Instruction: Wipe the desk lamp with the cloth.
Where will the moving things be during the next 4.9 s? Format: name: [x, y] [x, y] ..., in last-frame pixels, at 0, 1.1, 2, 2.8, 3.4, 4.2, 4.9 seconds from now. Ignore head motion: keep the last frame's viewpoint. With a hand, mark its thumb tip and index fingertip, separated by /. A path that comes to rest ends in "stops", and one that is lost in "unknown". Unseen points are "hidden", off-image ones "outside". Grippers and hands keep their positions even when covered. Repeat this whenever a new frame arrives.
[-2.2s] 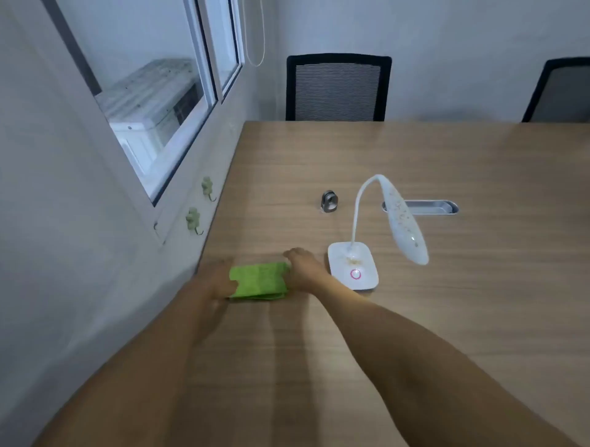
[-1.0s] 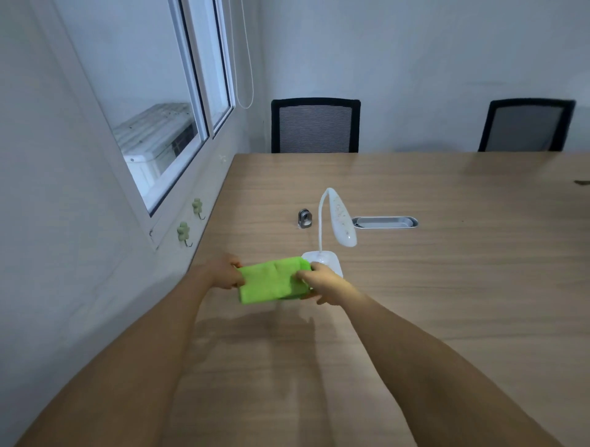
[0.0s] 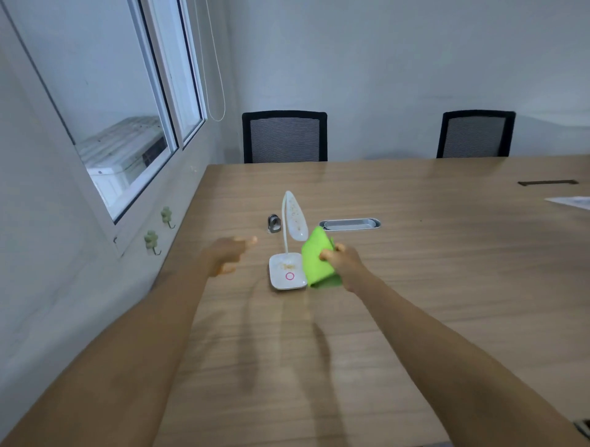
green cloth: [319, 258] [306, 226] [303, 246] [300, 250] [306, 234] [301, 239] [326, 224]
left hand: [259, 237]/[251, 240] [289, 194]/[291, 191] stops
right hand: [322, 256]/[322, 253] [348, 227]/[316, 221] [342, 253]/[315, 247] [340, 247]/[313, 244] [340, 243]/[317, 235] [341, 232]/[315, 228] [357, 242]/[340, 223]

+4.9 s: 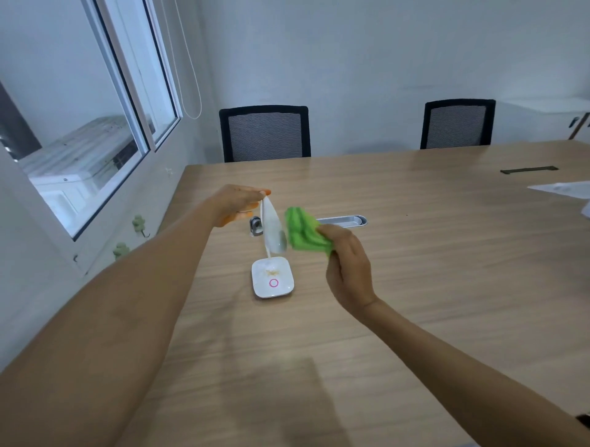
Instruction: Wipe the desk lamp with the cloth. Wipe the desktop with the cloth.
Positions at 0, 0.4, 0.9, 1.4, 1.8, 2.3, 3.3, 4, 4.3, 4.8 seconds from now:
green cloth: [306, 231] [298, 262] [269, 286] [256, 286] [253, 277] [245, 281] [289, 267] [300, 280] [292, 278] [243, 268]
left hand: [267, 196]/[270, 194] [229, 273]/[220, 263] [199, 336]/[192, 319] stops
right hand: [340, 249]/[322, 229] [318, 274]/[307, 258] [291, 298]/[275, 286] [272, 299]/[259, 285] [265, 290]/[258, 275] [247, 284]/[243, 278] [293, 261]/[296, 260] [303, 275]/[306, 272] [298, 273]/[299, 273] [257, 273]/[257, 269]

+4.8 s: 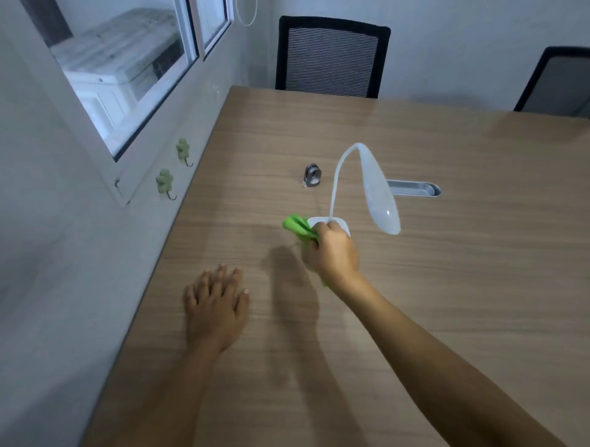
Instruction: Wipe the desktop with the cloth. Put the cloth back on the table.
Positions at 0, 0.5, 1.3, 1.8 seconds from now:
green cloth: [302, 229] [278, 221] [255, 198] [252, 224]
right hand: [319, 238]/[319, 232] [299, 228]/[296, 221] [275, 200]/[267, 190] [256, 241]/[250, 229]

